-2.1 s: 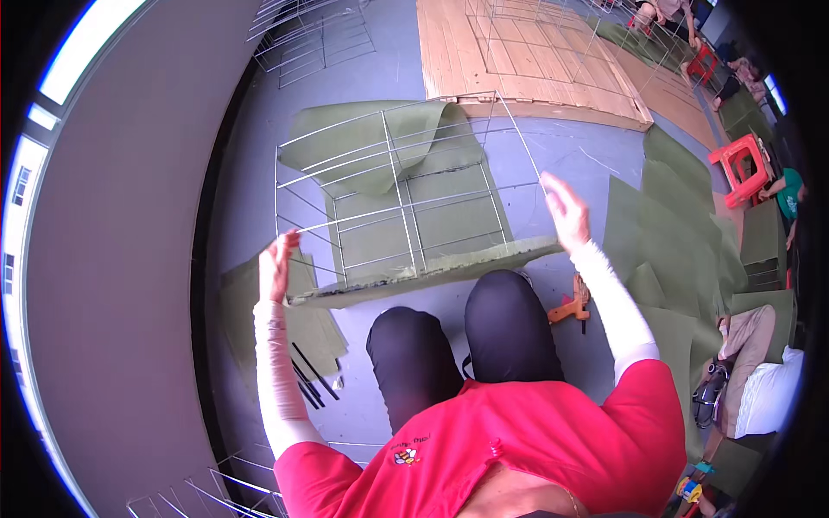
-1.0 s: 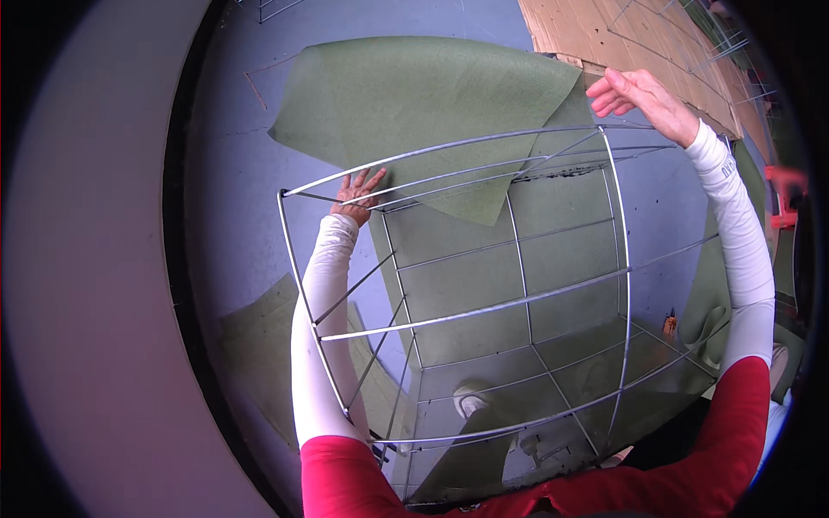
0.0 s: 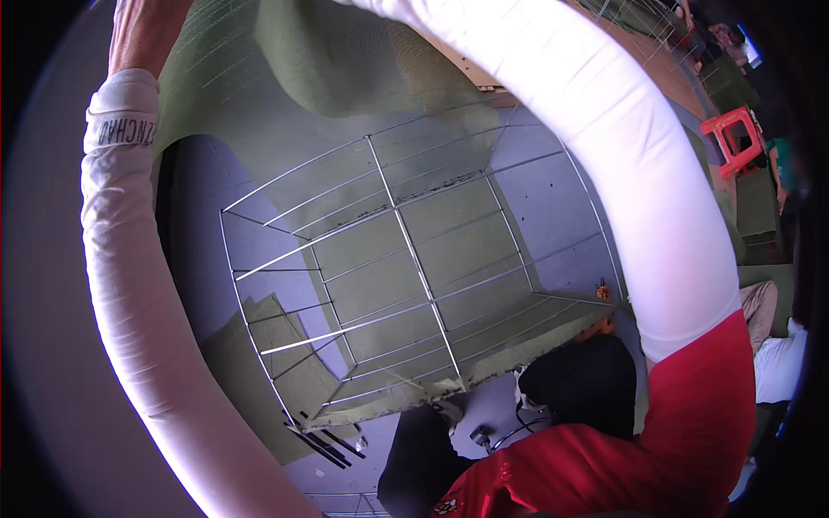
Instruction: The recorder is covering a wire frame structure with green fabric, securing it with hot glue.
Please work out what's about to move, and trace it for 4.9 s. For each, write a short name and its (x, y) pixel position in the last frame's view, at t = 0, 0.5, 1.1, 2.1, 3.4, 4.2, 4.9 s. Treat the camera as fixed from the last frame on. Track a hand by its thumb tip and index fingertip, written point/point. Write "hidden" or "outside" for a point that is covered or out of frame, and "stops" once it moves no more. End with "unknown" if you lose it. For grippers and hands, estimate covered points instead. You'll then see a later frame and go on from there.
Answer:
green fabric sheet: (324, 71) (525, 218) (437, 222) (427, 224) (572, 191) (511, 314) (497, 286)
left hand: outside (532, 388)/(593, 363) (311, 372)/(285, 367) (319, 360)/(248, 325) (168, 497)/(157, 494) (355, 431)/(356, 413) (355, 398)/(357, 384)
right hand: outside (676, 242)/(650, 192) (596, 234)/(591, 224) (674, 36)/(672, 46) (754, 159)/(742, 148) (627, 292)/(622, 292) (603, 270)/(603, 269)

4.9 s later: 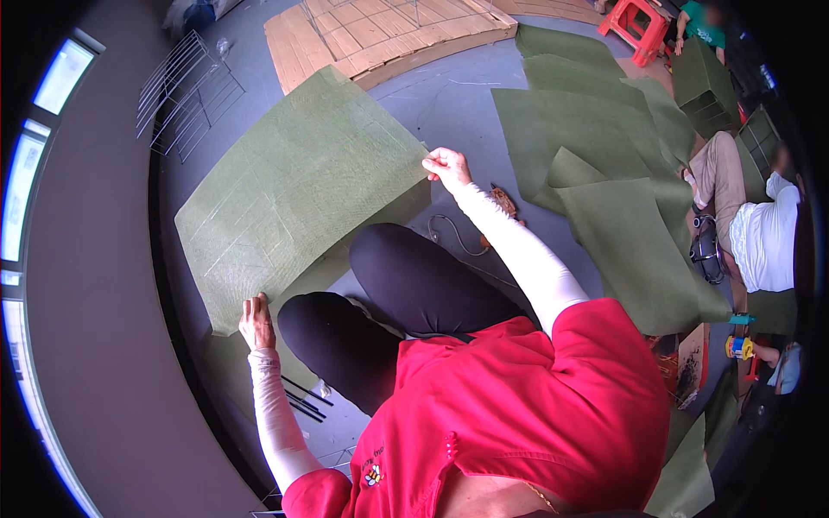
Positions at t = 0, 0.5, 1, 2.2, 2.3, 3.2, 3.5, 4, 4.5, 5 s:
green fabric sheet: (301, 192) (303, 187) (275, 206) (297, 195) (300, 190) (304, 195) (294, 196) (291, 198) (295, 197) (299, 190)
left hand: (264, 308)/(262, 296) (261, 306)/(260, 294) (267, 312)/(263, 300) (232, 335)/(232, 338) (231, 334)/(232, 338) (221, 352)/(222, 352) (212, 358)/(217, 360) (210, 356)/(215, 352) (203, 319)/(207, 314) (212, 347)/(214, 343)
right hand: (423, 162)/(426, 161) (425, 162)/(428, 162) (429, 160)/(430, 151) (429, 163)/(431, 154) (429, 166)/(430, 157) (422, 178)/(420, 168) (421, 178)/(426, 157) (418, 188)/(426, 171) (415, 187)/(423, 171) (418, 177)/(427, 163)

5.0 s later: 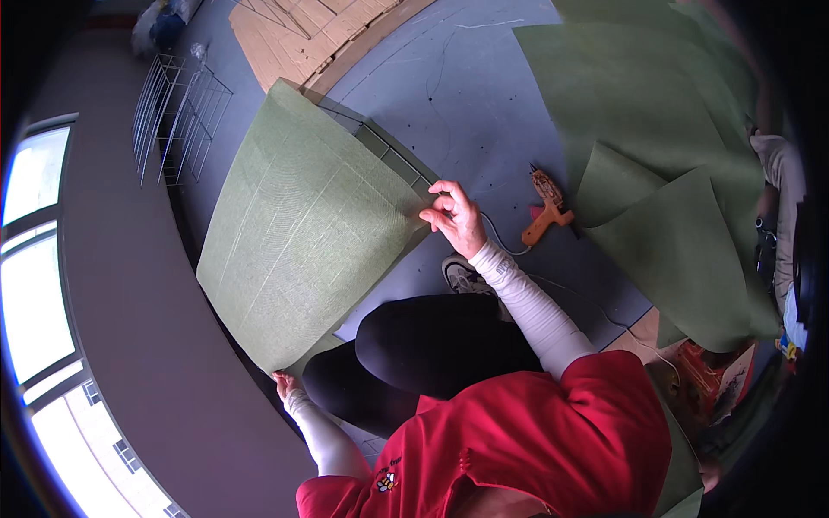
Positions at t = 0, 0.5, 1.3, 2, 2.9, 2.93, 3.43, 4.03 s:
green fabric sheet: (301, 227) (308, 223) (290, 250) stops
left hand: (266, 373)/(267, 369) (282, 354)/(281, 347) (281, 355)/(281, 354) (288, 359)/(287, 359) stops
right hand: (423, 214)/(433, 191) (432, 195)/(441, 177) (438, 177)/(443, 154) (426, 161)/(432, 144) (429, 153)/(443, 141) (428, 155)/(442, 143) (411, 174)/(416, 175) (427, 149)/(433, 156)

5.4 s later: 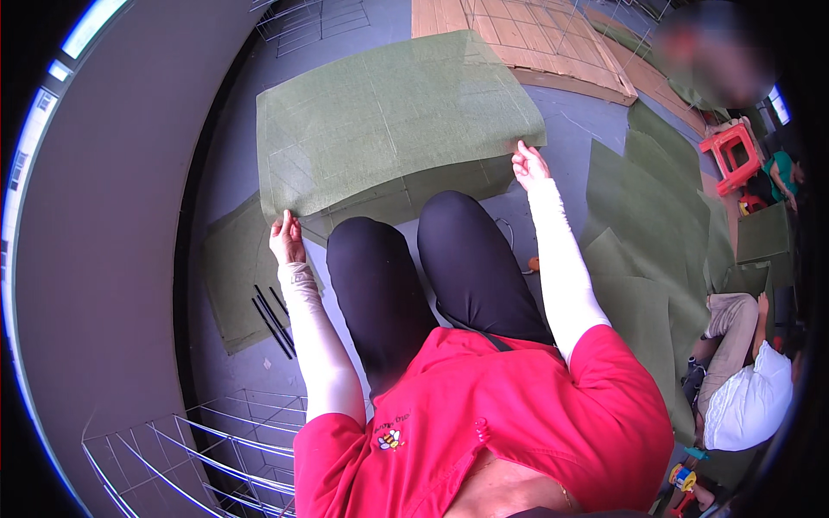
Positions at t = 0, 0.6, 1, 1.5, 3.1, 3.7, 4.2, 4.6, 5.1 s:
orange hot glue gun: (534, 264) (534, 264) (534, 264) (534, 264) (534, 264) (534, 264) (542, 258) (545, 258) (567, 244)
right hand: (520, 141)/(520, 144) (520, 148)/(523, 148) (519, 146)/(517, 149) (508, 143)/(513, 150) (488, 149)/(489, 150) (525, 222)/(524, 224) (513, 260)/(513, 278) (511, 258)/(515, 270) (543, 246)/(543, 247)

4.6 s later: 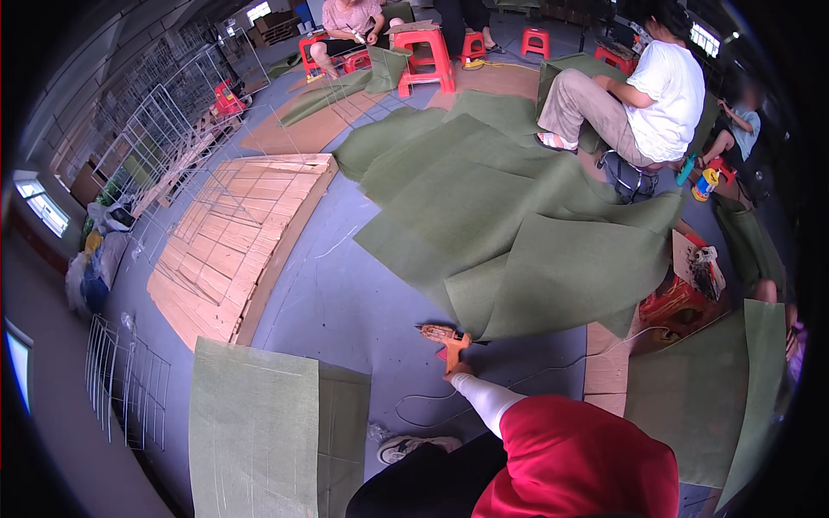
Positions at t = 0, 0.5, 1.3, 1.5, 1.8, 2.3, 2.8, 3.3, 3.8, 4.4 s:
green fabric sheet: hidden hidden hidden hidden (258, 450) (260, 477) (257, 474) (258, 482) (250, 496) outside
orange hot glue gun: (448, 342) (439, 329) (350, 446) (315, 508) outside outside outside outside outside (243, 446)
right hand: (436, 376)/(450, 373) (434, 352)/(435, 350) (371, 450)/(340, 440) (359, 481)/(331, 474) (316, 517)/outside outside outside outside outside (284, 437)/(260, 412)

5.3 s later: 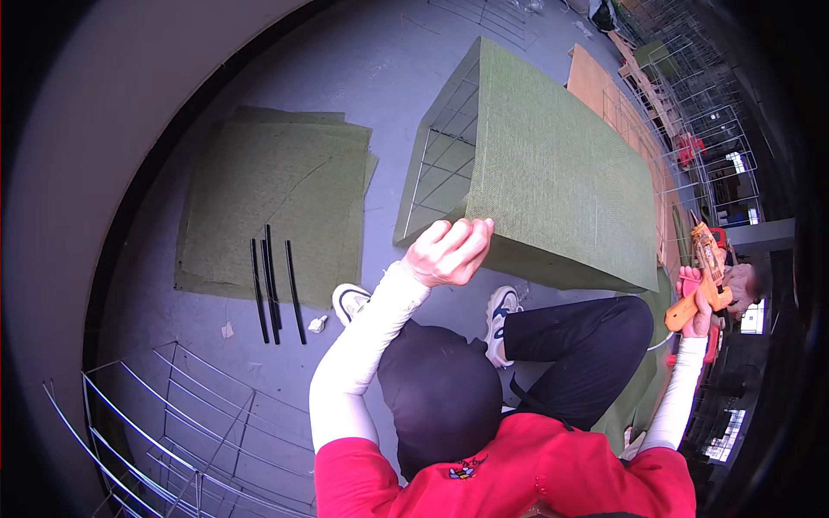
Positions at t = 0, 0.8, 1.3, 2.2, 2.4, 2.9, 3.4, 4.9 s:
green fabric sheet: (563, 168) (569, 168) (589, 172) (584, 185) (582, 183) (586, 183) (593, 185) (595, 185)
orange hot glue gun: (706, 269) (700, 267) (680, 279) (641, 298) (643, 267) (612, 251) (697, 219) (538, 207)
left hand: (476, 229)/(485, 223) (466, 232)/(475, 225) (462, 216)/(475, 203) (438, 213)/(449, 203) (436, 212)/(442, 202) (442, 210)/(447, 202) (446, 206)/(454, 198) (490, 158)/(485, 151)
right hand: (698, 291)/(694, 268) (693, 291)/(688, 266) (671, 306)/(661, 277) (634, 322)/(625, 289) (637, 291)/(624, 268) (613, 275)/(591, 250) (686, 248)/(680, 216) (538, 234)/(533, 218)

